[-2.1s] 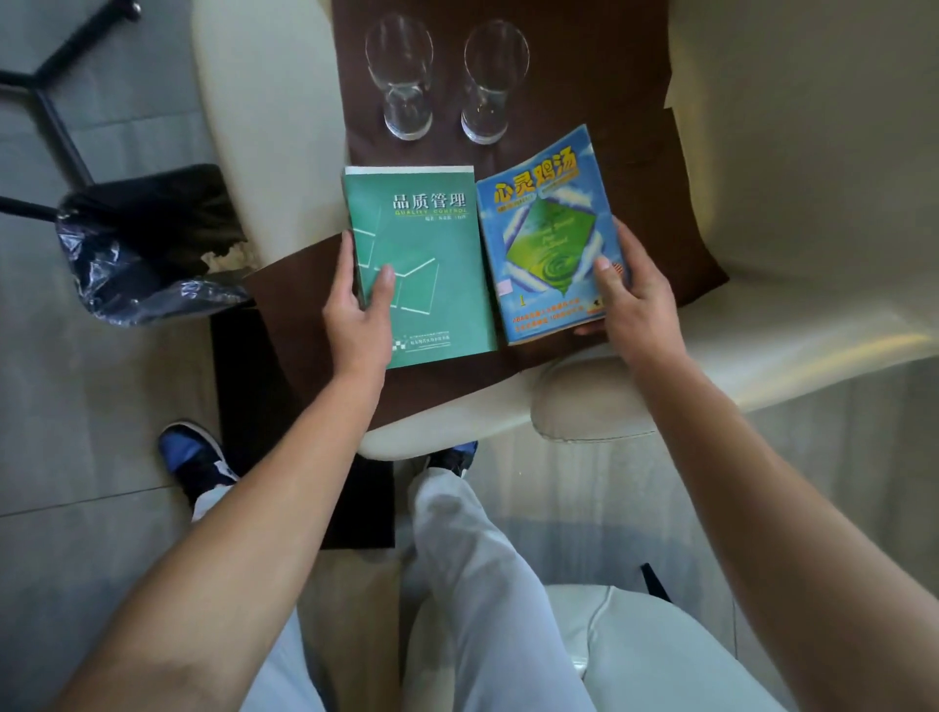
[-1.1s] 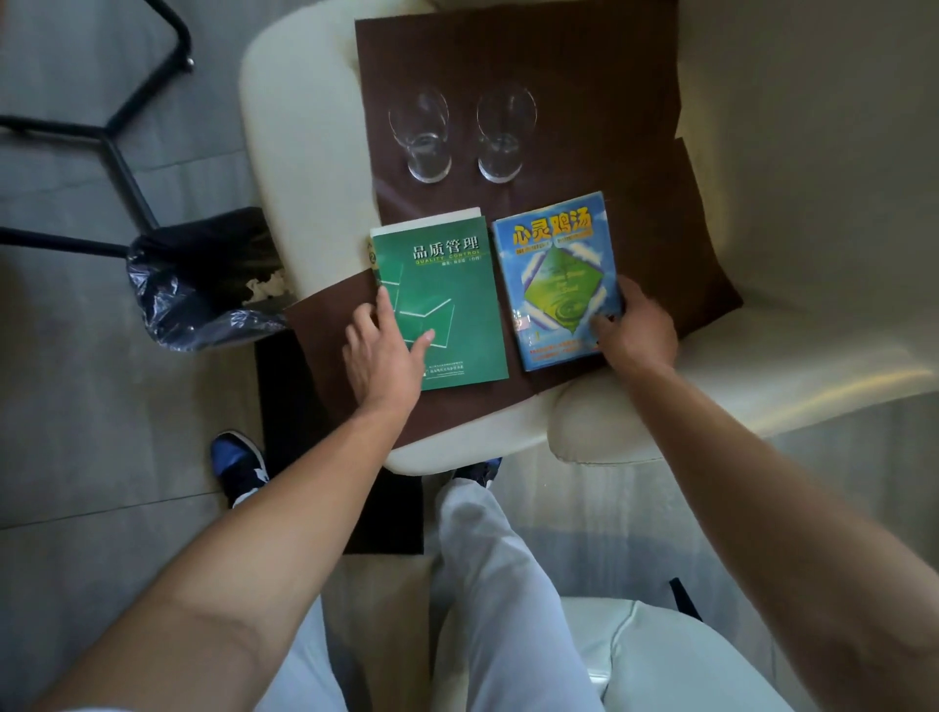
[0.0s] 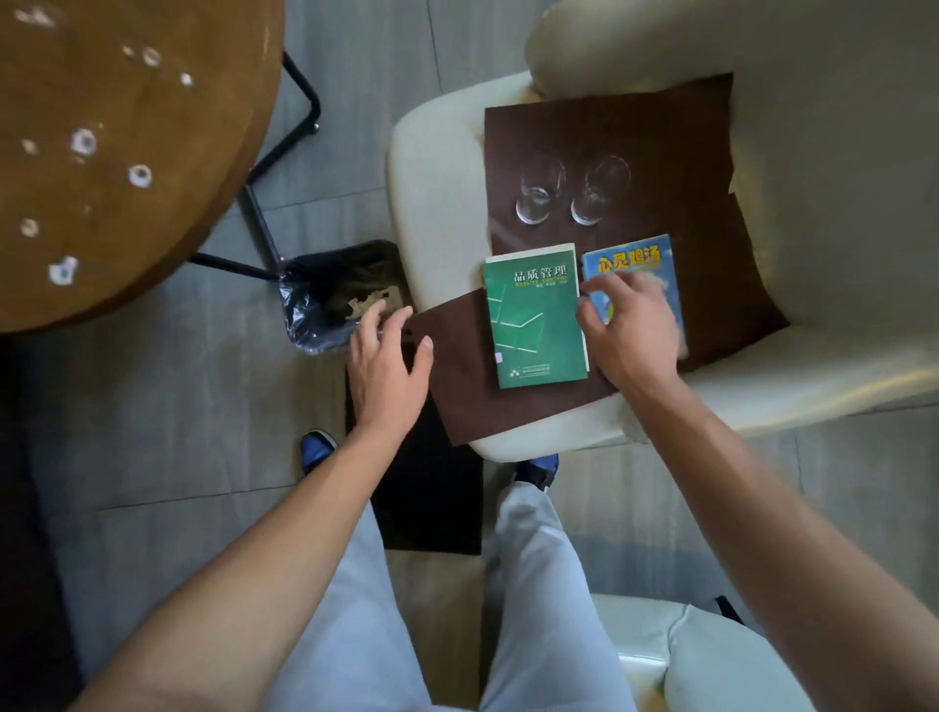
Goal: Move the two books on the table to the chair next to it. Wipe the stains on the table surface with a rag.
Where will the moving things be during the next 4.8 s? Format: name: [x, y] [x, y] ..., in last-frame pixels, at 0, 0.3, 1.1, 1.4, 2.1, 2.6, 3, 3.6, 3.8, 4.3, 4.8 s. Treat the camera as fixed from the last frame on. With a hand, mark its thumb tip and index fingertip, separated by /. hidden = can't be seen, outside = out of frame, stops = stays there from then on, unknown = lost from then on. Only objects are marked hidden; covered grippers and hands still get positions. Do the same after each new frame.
left hand: [424, 341]/[409, 315] [332, 345]/[315, 307] outside outside outside outside outside outside outside outside outside
right hand: [584, 299]/[587, 289] [476, 303]/[490, 262] [42, 328]/[72, 265] outside outside outside outside outside outside outside outside

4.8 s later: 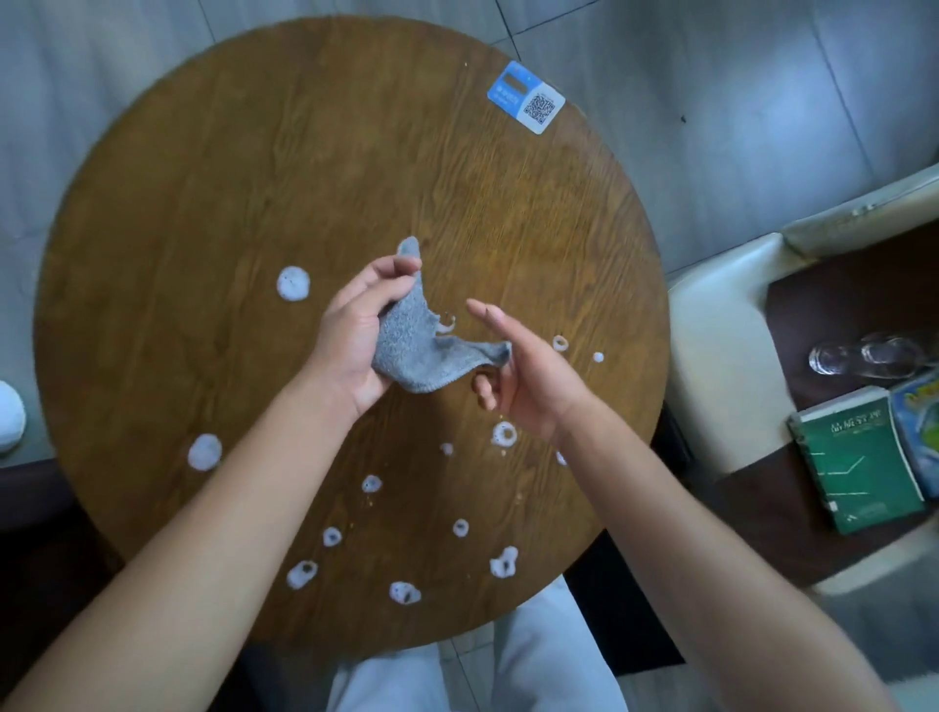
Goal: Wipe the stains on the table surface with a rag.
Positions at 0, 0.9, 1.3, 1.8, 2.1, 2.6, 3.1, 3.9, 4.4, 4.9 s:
gray square rag: [423, 345] [377, 496] [513, 428] [552, 356] [551, 360] [547, 367] [552, 359] [530, 437] [553, 386] [576, 317]
left hand: [416, 284]/[418, 271] [330, 494]/[349, 464] [469, 396]/[489, 380] [480, 370]/[490, 342] [494, 391]/[493, 365] [426, 341]/[432, 330] [436, 243]/[423, 200] [424, 243]/[407, 194] stops
right hand: [481, 314]/[460, 309] [420, 476]/[382, 469] [588, 409]/[582, 372] [607, 387]/[610, 346] [596, 389]/[595, 356] [563, 369]/[583, 331] [525, 354]/[564, 312] [498, 454]/[536, 408] [519, 399]/[563, 358] [542, 309]/[596, 279]

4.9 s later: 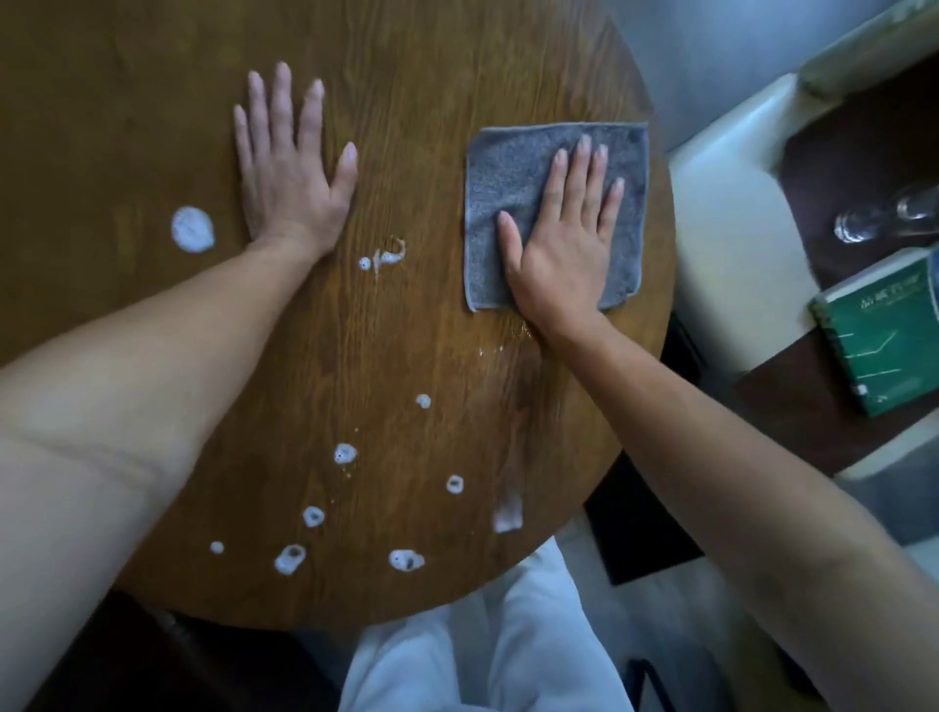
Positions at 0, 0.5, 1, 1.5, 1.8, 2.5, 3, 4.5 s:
gray square rag: [556, 214] [544, 329] [479, 496] [542, 272] [467, 475] [493, 325] [523, 529] [438, 362]
left hand: [348, 143]/[309, 81] [347, 141]/[306, 79] [346, 140]/[310, 80] [354, 143]/[309, 84] [350, 157]/[306, 85] [336, 150]/[302, 88] [334, 146]/[301, 87] [274, 75]/[236, 5]
right hand: [512, 209]/[576, 158] [512, 337]/[551, 273] [465, 532]/[471, 471] [494, 284]/[554, 239] [442, 517]/[454, 455] [443, 343]/[476, 287] [496, 555]/[529, 501] [382, 403]/[390, 337]

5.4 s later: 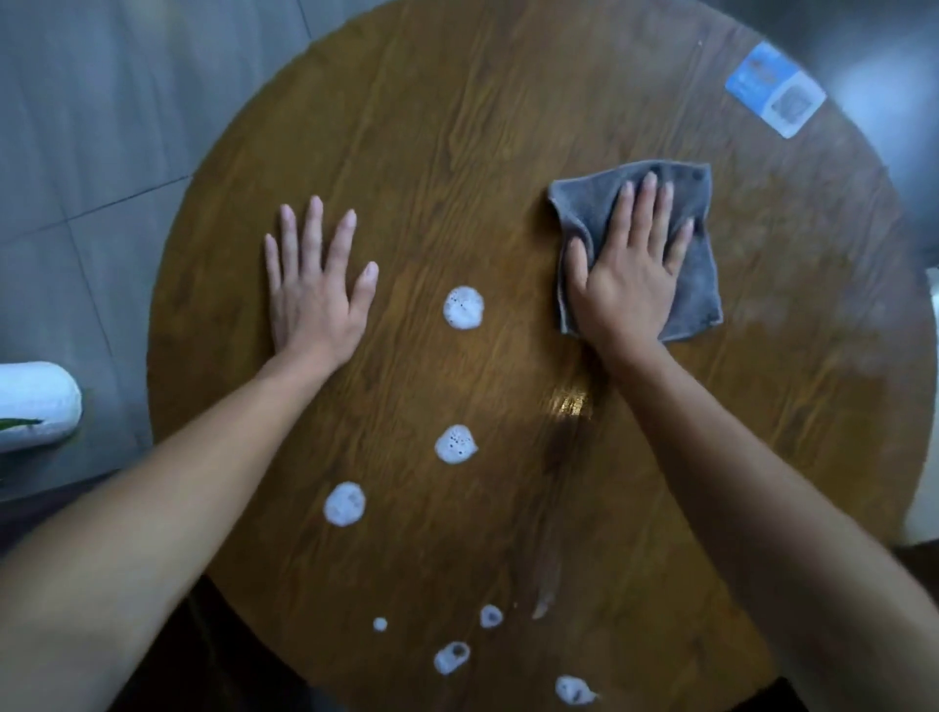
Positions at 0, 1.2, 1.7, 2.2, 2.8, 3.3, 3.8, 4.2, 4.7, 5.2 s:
gray square rag: [635, 250] [543, 181] [552, 290] [473, 592] [439, 627] [428, 635] [511, 503] [768, 549] [621, 547] [554, 647]
left hand: [368, 263]/[344, 214] [257, 318]/[230, 270] [253, 315]/[229, 270] [250, 317]/[229, 271] [250, 370]/[227, 330] [247, 460]/[191, 426] [365, 564]/[323, 521] stops
right hand: [579, 236]/[637, 191] [483, 177]/[527, 125] [496, 303]/[519, 245] [466, 624]/[414, 579] [416, 694]/[374, 629] [394, 678]/[372, 621] [455, 523]/[471, 459] [720, 538]/[760, 479] [588, 577]/[579, 510] [535, 681]/[519, 610]

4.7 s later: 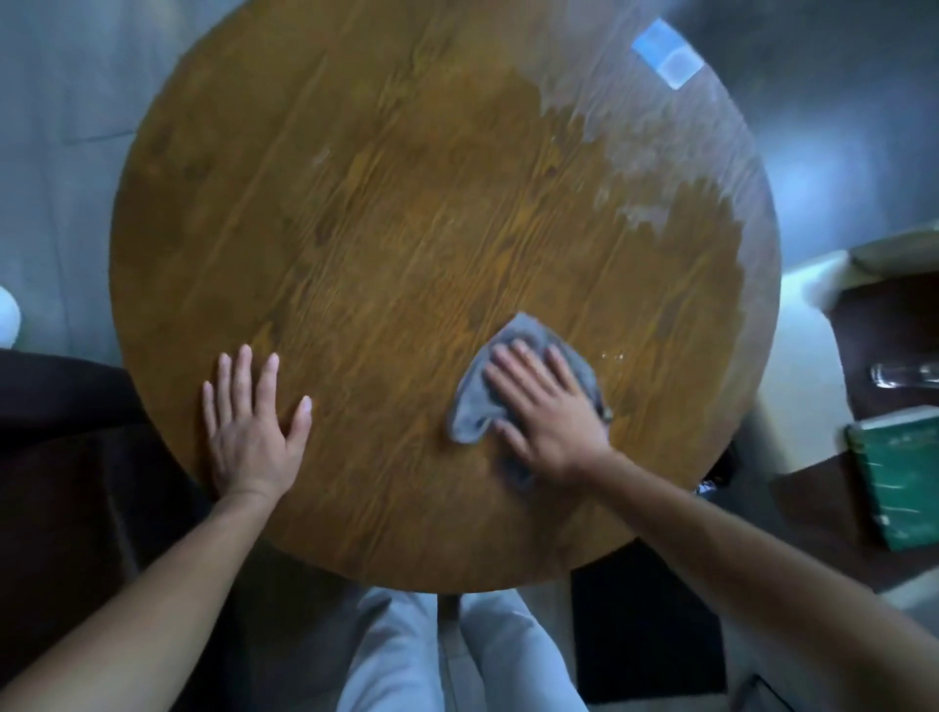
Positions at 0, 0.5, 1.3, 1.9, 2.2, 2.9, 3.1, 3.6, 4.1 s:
gray square rag: [527, 391] [462, 478] [440, 477] [464, 367] [393, 329] [373, 232] [400, 280] [596, 412] [756, 472]
left hand: [299, 399]/[264, 359] [299, 399]/[264, 359] [299, 399]/[268, 359] [417, 322]/[447, 343] [408, 266]/[422, 259] [336, 226]/[327, 226] [327, 232]/[324, 198] [527, 400]/[466, 426] [772, 462]/[686, 424]
right hand: [497, 415]/[495, 360] [442, 508]/[434, 444] [410, 509]/[388, 473] [481, 330]/[464, 320] [448, 276]/[462, 259] [458, 259]/[469, 286] [516, 255]/[541, 290] [705, 350]/[707, 389] [802, 456]/[828, 467]

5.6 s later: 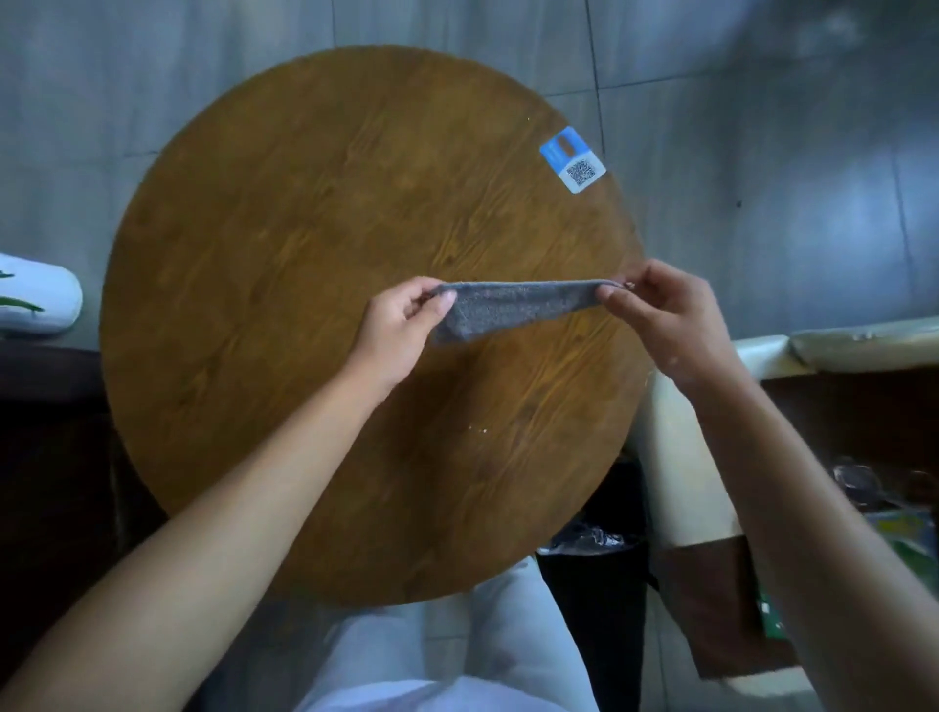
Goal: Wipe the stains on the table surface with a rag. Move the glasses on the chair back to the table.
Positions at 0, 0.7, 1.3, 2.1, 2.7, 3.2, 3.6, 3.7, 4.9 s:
gray square rag: [516, 305] [554, 303] stops
left hand: [449, 298]/[455, 298] [503, 257]/[507, 257] [500, 246]/[485, 236] [495, 347]/[495, 331] [494, 324]/[488, 318] [505, 325]/[501, 277] [486, 311]/[488, 295] [475, 331]/[475, 300] [523, 575]/[497, 494]
right hand: [597, 290]/[609, 297] [614, 246]/[616, 247] [605, 244]/[626, 213] [612, 341]/[626, 330] [608, 325]/[623, 303] [589, 340]/[600, 298] [618, 343]/[620, 344] [615, 367]/[619, 365] outside/[826, 676]

